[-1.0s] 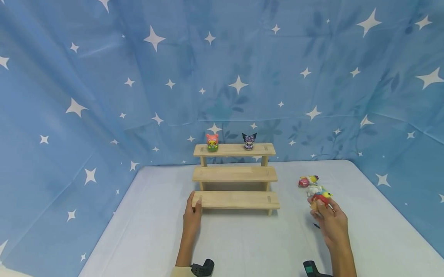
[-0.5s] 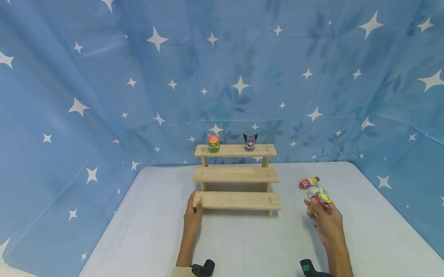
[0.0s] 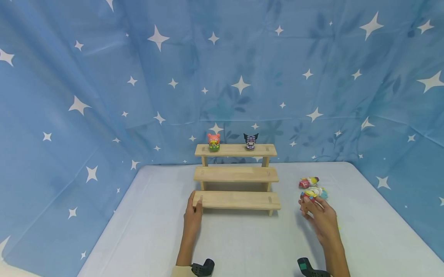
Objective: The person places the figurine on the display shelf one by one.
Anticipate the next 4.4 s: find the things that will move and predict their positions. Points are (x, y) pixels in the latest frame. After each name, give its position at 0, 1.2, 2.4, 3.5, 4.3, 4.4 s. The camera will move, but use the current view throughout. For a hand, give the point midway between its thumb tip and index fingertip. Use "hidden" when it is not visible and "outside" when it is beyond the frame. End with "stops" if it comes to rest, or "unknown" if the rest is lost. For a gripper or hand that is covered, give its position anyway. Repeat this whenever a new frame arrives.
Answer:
green alien figurine in red costume: (309, 198) (249, 169) (216, 164) stops
right hand: (312, 196) (250, 169) (219, 164) (217, 167) stops

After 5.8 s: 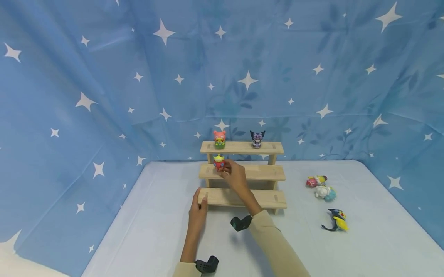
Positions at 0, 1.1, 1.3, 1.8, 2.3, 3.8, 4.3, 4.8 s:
pink bear figurine: (316, 182) (316, 182) (316, 182) (316, 182) (316, 182) (314, 181) (317, 180) (335, 176)
right hand: (224, 167) (262, 172) (274, 176) (317, 186) (347, 182) (326, 182) (331, 179) (348, 177)

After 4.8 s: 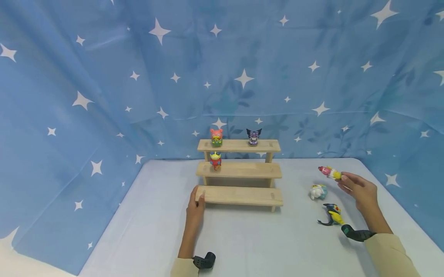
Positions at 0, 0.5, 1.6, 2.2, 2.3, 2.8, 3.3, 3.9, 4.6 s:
pink bear figurine: (330, 173) (340, 173) (341, 203) (310, 196) (308, 195) (303, 190) (299, 181) (294, 170) (270, 163)
right hand: (344, 175) (352, 176) (340, 186) (317, 189) (316, 190) (312, 188) (308, 181) (301, 170) (275, 163)

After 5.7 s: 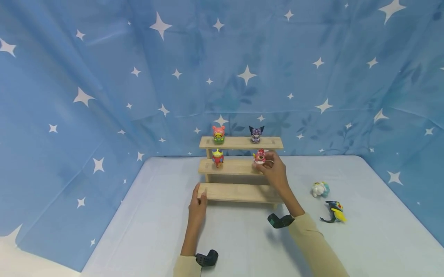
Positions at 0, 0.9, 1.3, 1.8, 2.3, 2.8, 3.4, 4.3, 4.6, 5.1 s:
right hand: (262, 159) (263, 162) (262, 163) (261, 164) (260, 164) (261, 164) (266, 166) (343, 187) (353, 206) (346, 215)

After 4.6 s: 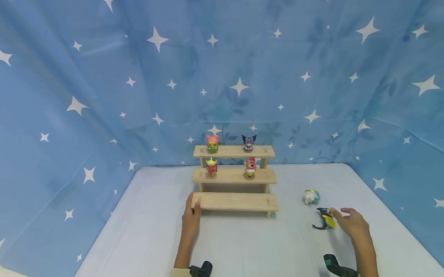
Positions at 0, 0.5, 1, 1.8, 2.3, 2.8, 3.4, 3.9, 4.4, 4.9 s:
yellow figurine in black dragon costume: (326, 219) (326, 219) (327, 217) (317, 206) (298, 201) (276, 197) (245, 197) (229, 194) (220, 194) (213, 194)
right hand: (342, 211) (336, 220) (334, 221) (319, 206) (300, 203) (277, 201) (249, 199) (231, 197) (223, 197) (217, 197)

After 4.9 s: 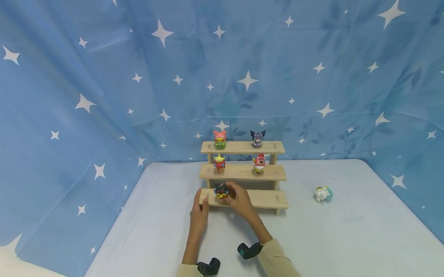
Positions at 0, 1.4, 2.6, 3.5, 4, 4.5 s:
right hand: (224, 194) (222, 194) (222, 195) (226, 195) (236, 198) (292, 190)

